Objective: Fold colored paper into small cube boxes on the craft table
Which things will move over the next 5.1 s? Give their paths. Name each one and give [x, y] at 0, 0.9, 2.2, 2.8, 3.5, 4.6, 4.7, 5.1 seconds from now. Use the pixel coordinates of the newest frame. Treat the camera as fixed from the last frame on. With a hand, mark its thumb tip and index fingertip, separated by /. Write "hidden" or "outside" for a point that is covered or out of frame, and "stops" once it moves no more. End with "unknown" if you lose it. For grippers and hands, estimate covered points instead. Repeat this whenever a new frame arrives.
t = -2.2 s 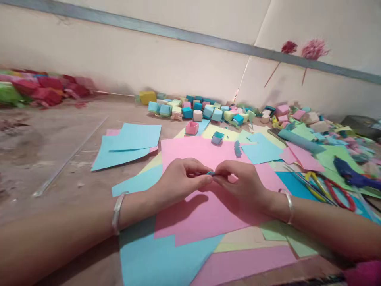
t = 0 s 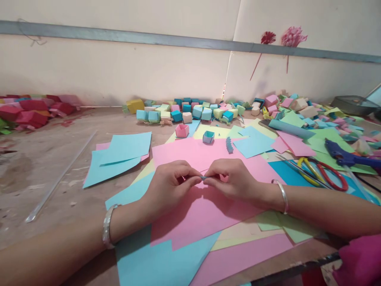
left hand: [199, 177]/[203, 182] [198, 174]/[199, 174] [194, 177]/[192, 176] [197, 176]/[196, 178] [197, 178]/[199, 180] [196, 175]/[198, 178] [195, 174]/[198, 177] [201, 178]/[202, 176]
right hand: [204, 182]/[207, 183] [212, 173]/[206, 174] [210, 176]/[210, 176] [214, 173]/[209, 174] [209, 178]/[207, 180] [212, 174]/[207, 176] [213, 172]/[207, 175] [210, 173]/[211, 175]

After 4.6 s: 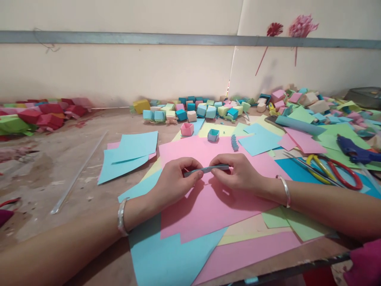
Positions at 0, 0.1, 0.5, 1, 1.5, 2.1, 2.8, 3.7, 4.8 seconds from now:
left hand: [202, 172]/[204, 176] [201, 171]/[203, 175] [206, 175]/[208, 173] [206, 168]/[193, 151] [203, 167]/[207, 162] [205, 179]/[217, 170] [203, 166]/[204, 165] [204, 174]/[207, 176] [202, 172]/[205, 176]
right hand: [217, 171]/[212, 174] [218, 170]/[212, 172] [215, 171]/[216, 172] [218, 177]/[210, 180] [210, 179]/[208, 183] [210, 175]/[214, 175] [214, 170]/[217, 176] [218, 175]/[216, 182] [211, 177]/[209, 184]

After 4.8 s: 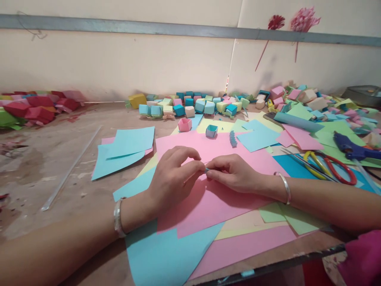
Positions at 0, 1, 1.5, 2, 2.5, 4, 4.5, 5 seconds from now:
light blue paper strip: [206, 169] [206, 167] [206, 169] [206, 169] [202, 169] [202, 159] stops
left hand: [199, 167]/[203, 171] [200, 168]/[205, 171] [203, 168]/[204, 172] [204, 168]/[203, 173] [206, 168]/[202, 163] [202, 166]/[203, 165] [203, 164]/[202, 167] [198, 160]/[201, 162]
right hand: [208, 172]/[207, 180] [210, 170]/[203, 163] [210, 169]/[206, 171] [209, 172]/[204, 174] [208, 174]/[202, 173] [212, 157]/[216, 162] [211, 159]/[212, 162] [211, 162]/[210, 163]

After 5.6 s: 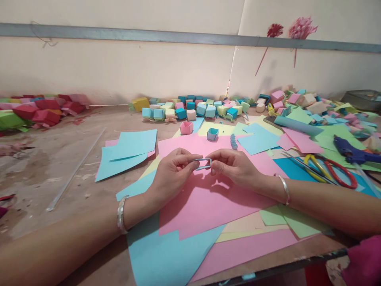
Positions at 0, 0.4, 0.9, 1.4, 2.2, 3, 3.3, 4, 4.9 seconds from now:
light blue paper strip: [204, 163] [206, 165] [207, 166] [205, 172] [208, 171] stops
left hand: [200, 161]/[205, 157] [206, 168]/[210, 166] [205, 169]/[211, 168] [202, 168]/[204, 174] [208, 175]/[211, 174] [209, 167]/[202, 171] [208, 168]/[201, 172] [209, 173]/[205, 174] [212, 170]/[209, 174]
right hand: [210, 165]/[206, 162] [211, 163]/[209, 159] [211, 161]/[207, 163] [208, 173]/[207, 170] [210, 168]/[214, 171] [213, 167]/[213, 169] [214, 169]/[213, 172] [210, 172]/[212, 172] [208, 174]/[210, 174]

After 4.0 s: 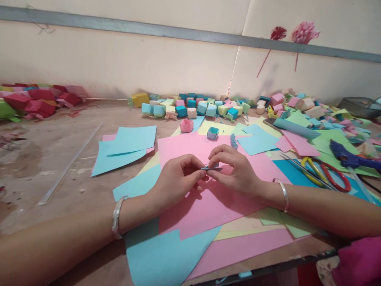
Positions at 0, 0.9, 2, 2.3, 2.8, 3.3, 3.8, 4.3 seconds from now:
left hand: [209, 171]/[205, 172] [213, 168]/[209, 172] [213, 171]/[208, 175] [209, 174]/[207, 170] [196, 163]/[200, 168] [199, 166]/[200, 172] [208, 164]/[208, 155] [208, 166]/[207, 161]
right hand: [210, 170]/[212, 171] [208, 173]/[210, 173] [209, 172]/[207, 170] [210, 170]/[209, 162] [210, 174]/[205, 173] [212, 170]/[209, 176] [214, 163]/[205, 159] [212, 168]/[209, 163]

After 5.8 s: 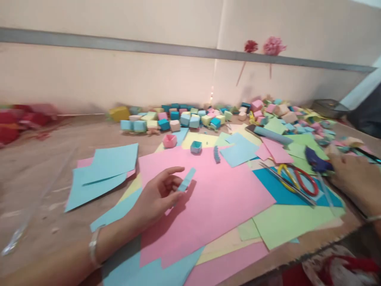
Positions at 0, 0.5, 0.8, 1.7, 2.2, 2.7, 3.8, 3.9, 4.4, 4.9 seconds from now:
light blue paper strip: [187, 180] [180, 177] [176, 175] [179, 175] [179, 178] [189, 198] [188, 204] stops
dark blue hot glue gun: [314, 146] [297, 136] [216, 176] [214, 190] [215, 186] [237, 178] [219, 196] [219, 200] [219, 195] [214, 197]
left hand: [186, 191]/[185, 170] [179, 192]/[178, 166] [177, 186]/[174, 164] [179, 189]/[178, 166] [179, 190]/[180, 170] [182, 202]/[180, 210] [185, 212]/[191, 198] stops

